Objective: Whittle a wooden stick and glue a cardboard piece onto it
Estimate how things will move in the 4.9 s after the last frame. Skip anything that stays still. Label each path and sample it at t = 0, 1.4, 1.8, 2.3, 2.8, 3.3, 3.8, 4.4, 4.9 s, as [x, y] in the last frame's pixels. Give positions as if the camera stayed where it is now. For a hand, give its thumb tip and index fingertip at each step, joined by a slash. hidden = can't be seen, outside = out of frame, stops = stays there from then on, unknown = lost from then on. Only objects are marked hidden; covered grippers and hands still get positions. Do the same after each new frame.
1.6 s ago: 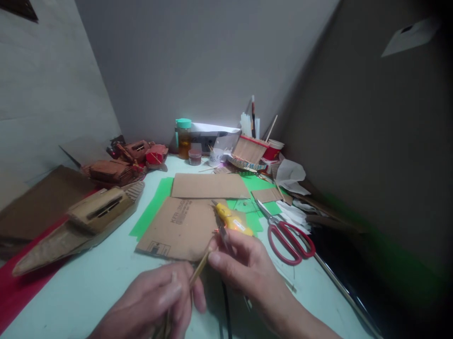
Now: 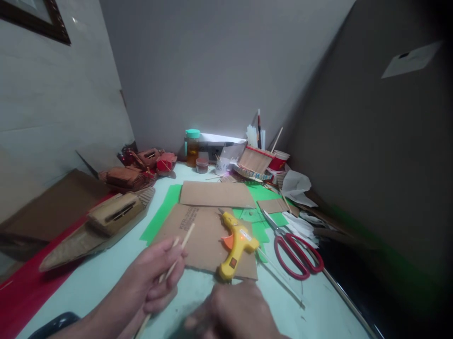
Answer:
metal utility knife: hidden [229, 250] [248, 234] [243, 234] [238, 233] [228, 252] [207, 246] [186, 239] [183, 231]
long wooden stick: [170, 270] [183, 306] [193, 300] [187, 295] [171, 288] [161, 250] [164, 240] hidden hidden
short wooden stick: [174, 245] [189, 276] [181, 276] [172, 275] [168, 260] [158, 235] [151, 237] hidden hidden
left hand: [191, 245]/[182, 262] [203, 271]/[200, 297] [200, 264]/[198, 291] [201, 273]/[190, 283] [187, 260]/[181, 273] [173, 239]/[172, 250] [167, 238]/[170, 246] [180, 278]/[186, 298] [173, 264]/[181, 279]
right hand: [193, 308]/[207, 333] [215, 259]/[221, 272] [231, 238]/[240, 258] [230, 285]/[219, 295] [223, 241]/[223, 234] [213, 233]/[214, 211] [188, 235]/[180, 224] [206, 281]/[199, 282] [200, 276]/[198, 272]

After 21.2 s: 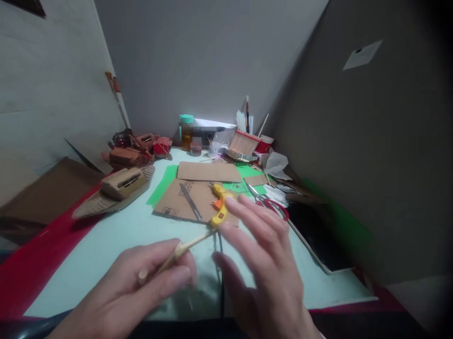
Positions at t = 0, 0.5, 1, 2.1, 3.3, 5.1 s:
metal utility knife: [190, 202] [190, 202] [190, 202] [190, 202] [190, 202] [210, 172]
long wooden stick: hidden [182, 256] [181, 287] [177, 231] hidden [175, 208]
short wooden stick: hidden hidden [149, 301] [158, 229] hidden [157, 205]
small wooden stick piece: hidden hidden hidden [225, 209] hidden [235, 164]
right hand: [229, 251]/[218, 233] [209, 278]/[200, 276] [190, 312]/[225, 328] [224, 214]/[218, 230] [260, 169]/[255, 177] [218, 186]/[214, 187]

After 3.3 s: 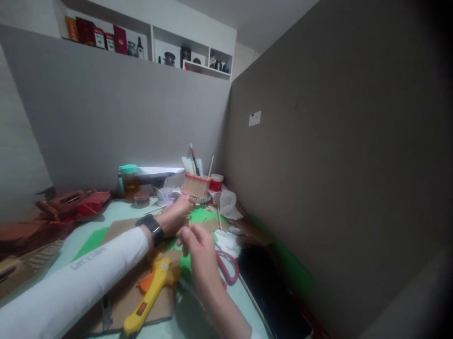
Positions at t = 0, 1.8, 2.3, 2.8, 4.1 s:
metal utility knife: [107, 311] [122, 248] [109, 294] [92, 302] [88, 299]
long wooden stick: hidden outside [50, 311] [53, 309] [52, 305]
left hand: [200, 195]/[200, 198] [34, 320]/[48, 331] [51, 294]/[58, 322] [56, 295]/[66, 324] [63, 299]/outside
right hand: [185, 227]/[180, 238] [122, 269]/[119, 270] [120, 310]/[110, 314] [118, 299]/[101, 292] [113, 307]/[102, 286]

